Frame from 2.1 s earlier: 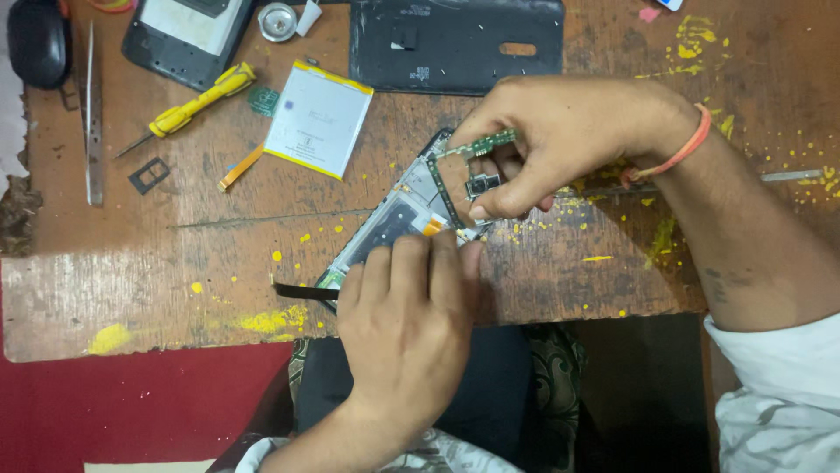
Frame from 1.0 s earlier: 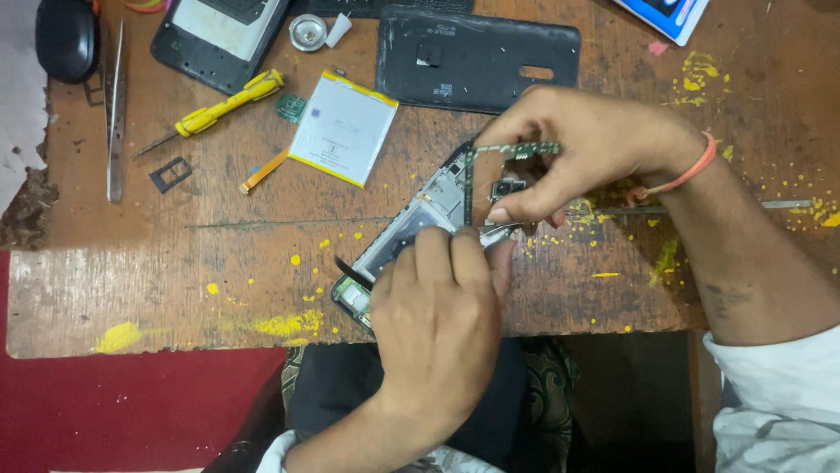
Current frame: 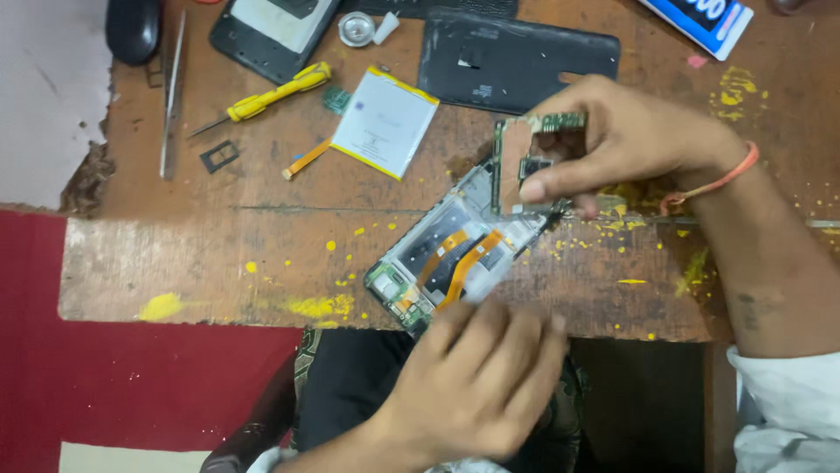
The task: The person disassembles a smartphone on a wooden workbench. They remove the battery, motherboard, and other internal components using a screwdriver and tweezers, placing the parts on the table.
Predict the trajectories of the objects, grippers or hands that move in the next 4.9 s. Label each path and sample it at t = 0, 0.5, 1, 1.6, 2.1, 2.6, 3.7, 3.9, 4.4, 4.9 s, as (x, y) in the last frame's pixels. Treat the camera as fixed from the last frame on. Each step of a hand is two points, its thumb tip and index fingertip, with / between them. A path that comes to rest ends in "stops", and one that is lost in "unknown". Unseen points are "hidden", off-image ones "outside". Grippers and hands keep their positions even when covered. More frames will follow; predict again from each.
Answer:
green and copper motherboard: (521, 162) (524, 162) (514, 131) (492, 142) (494, 141) (494, 108) (291, 239) (293, 232) (282, 232) (282, 232)
opened smartphone chassis: (457, 250) (457, 250) (457, 250) (457, 250) (457, 250) (457, 250) (457, 250) (457, 250) (449, 269) (447, 268)
left hand: (534, 352)/(542, 327) (473, 192)/(461, 95) (465, 137)/(450, 116) (478, 154)/(470, 147) (482, 153)/(466, 144) (464, 111)/(469, 86) (275, 251)/(266, 225) (273, 246)/(260, 208) (436, 357)/(330, 270) (430, 345)/(332, 284)
right hand: (528, 203)/(514, 195) (546, 188)/(522, 176) (548, 159)/(525, 130) (510, 169)/(523, 155) (510, 171)/(517, 155) (522, 133)/(521, 102) (539, 85)/(528, 94) (534, 98)/(524, 96) (508, 327)/(426, 226) (505, 306)/(429, 216)

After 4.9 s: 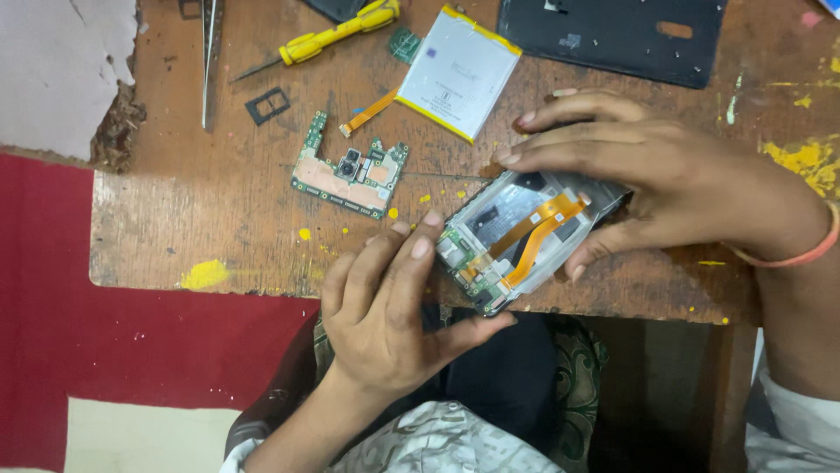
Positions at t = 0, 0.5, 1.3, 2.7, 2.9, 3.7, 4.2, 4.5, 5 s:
opened smartphone chassis: (528, 230) (535, 227) (530, 221) (530, 216) (531, 216) (524, 212) (529, 217) (532, 208) (527, 208)
narrow orange flex cable: (525, 226) (525, 226) (525, 226) (525, 226) (525, 226) (521, 196) (520, 204) stops
left hand: (511, 312)/(423, 241) (506, 321)/(433, 264) (501, 316)/(472, 298) (490, 289)/(462, 266) (488, 288)/(467, 269) (433, 274)/(425, 229) (447, 302)/(451, 204) (467, 300)/(456, 203) (427, 276)/(428, 195)
right hand: (585, 275)/(518, 169) (587, 272)/(524, 170) (577, 289)/(529, 177) (571, 297)/(526, 172) (572, 295)/(524, 173) (570, 270)/(597, 209) (563, 247)/(602, 221) (562, 247)/(551, 199) (574, 290)/(577, 225)

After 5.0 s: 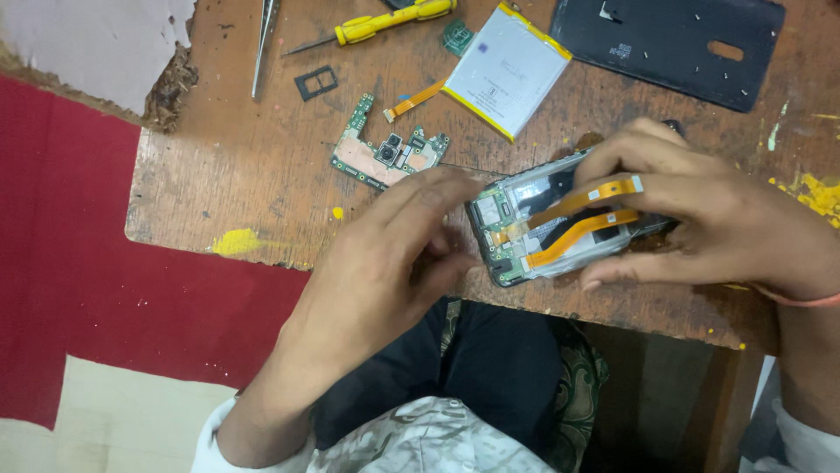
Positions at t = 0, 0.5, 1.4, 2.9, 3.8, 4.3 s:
opened smartphone chassis: (571, 214) (572, 214) (590, 222) (728, 200) (730, 203) (708, 258)
yellow screwdriver: (383, 22) (383, 22) (383, 22) (626, 143) (648, 166) (628, 207)
narrow orange flex cable: (567, 206) (576, 211) (587, 217) (714, 204) stops
left hand: (462, 270)/(477, 190) (485, 269)/(480, 173) (233, 70)/(233, 46) (616, 191)/(737, 55) (633, 184)/(777, 124) (637, 186)/(725, 136)
right hand: (604, 301)/(615, 237) (600, 296)/(574, 242) (618, 301)/(586, 244) outside (819, 128)/(784, 164) (669, 212)/(671, 189)

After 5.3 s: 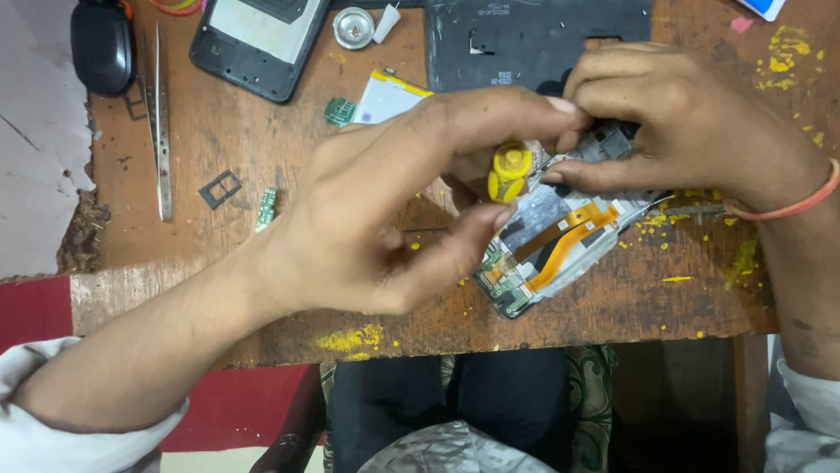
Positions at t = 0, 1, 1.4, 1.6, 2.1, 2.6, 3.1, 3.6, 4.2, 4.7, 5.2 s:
opened smartphone chassis: (572, 221) (560, 217) (562, 214) (569, 207) (594, 186) (574, 191) (586, 189) (568, 181) (577, 229) (568, 213) (564, 210)
yellow screwdriver: (509, 177) (506, 200) (513, 248) (502, 248) (515, 253) (535, 251) (554, 250) (572, 248) (539, 235) (538, 246) (508, 224)
left hand: (486, 204)/(536, 132) (487, 221)/(533, 160) (466, 248)/(546, 226) (472, 261)/(541, 238) (532, 304)/(572, 232) (508, 295)/(572, 254) (535, 312)/(589, 228) (511, 265)/(590, 216) (506, 260)/(565, 178) (494, 274)/(583, 198) (527, 267)/(518, 197)

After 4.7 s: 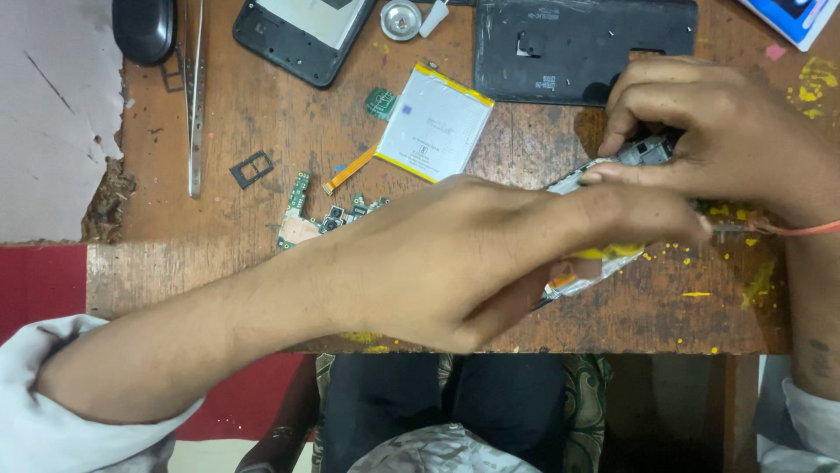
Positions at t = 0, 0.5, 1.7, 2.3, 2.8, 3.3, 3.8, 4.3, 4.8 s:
opened smartphone chassis: (604, 223) (599, 220) (583, 221) (593, 222) (601, 222) (587, 221) (586, 235) stops
yellow screwdriver: (597, 252) (559, 229) (352, 151) (475, 164) (547, 296) (569, 298) (590, 303) (434, 344) (400, 277)
narrow orange flex cable: hidden hidden (385, 200) (376, 175) (366, 148) stops
left hand: (544, 277)/(654, 208) (573, 273)/(568, 202) (338, 191)/(342, 164) (493, 240)/(469, 165) (515, 330)/(530, 264) (512, 321)/(523, 271) (538, 280)/(532, 239) (412, 328)/(432, 293) (451, 301)/(441, 262)
right hand: (606, 181)/(625, 149) (600, 180)/(623, 154) (596, 181)/(616, 155) (609, 200)/(613, 150) (595, 195)/(603, 141) (587, 180)/(612, 129) (637, 151)/(671, 111) (647, 267)/(681, 221) (659, 254)/(678, 250)

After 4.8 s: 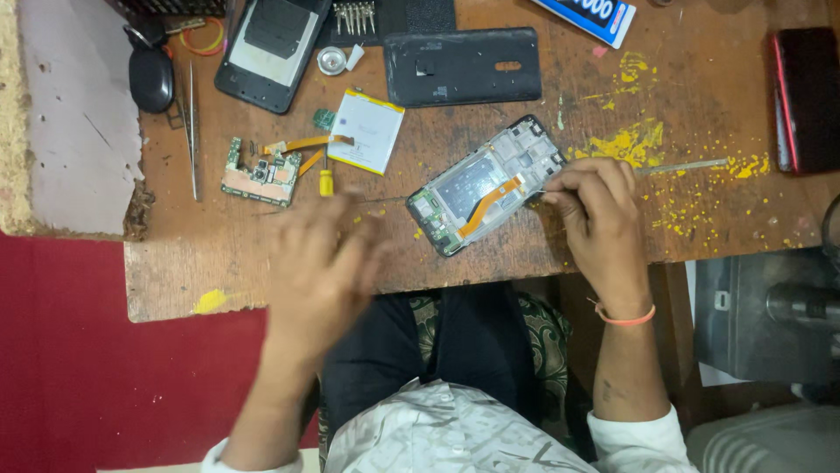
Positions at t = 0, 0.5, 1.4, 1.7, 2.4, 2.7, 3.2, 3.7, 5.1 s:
thin white antenna wire: (532, 200) (517, 234) (503, 227) (527, 216) (541, 172) (500, 146) (446, 191) (357, 179) (199, 139)
left hand: (390, 247)/(374, 216) (456, 256)/(439, 212) (457, 255)/(435, 213) (463, 255)/(439, 212) (467, 244)/(459, 221) (423, 217)/(434, 192) (434, 211)/(430, 201) (366, 199)/(361, 199) (409, 246)/(387, 225)
right hand: (548, 191)/(558, 185) (532, 243)/(540, 238) (539, 224)/(529, 219) (576, 190)/(577, 183) (569, 160)/(608, 131) (528, 133)/(555, 104) (467, 202)/(508, 111) (453, 221)/(468, 164) (461, 266)/(464, 240)

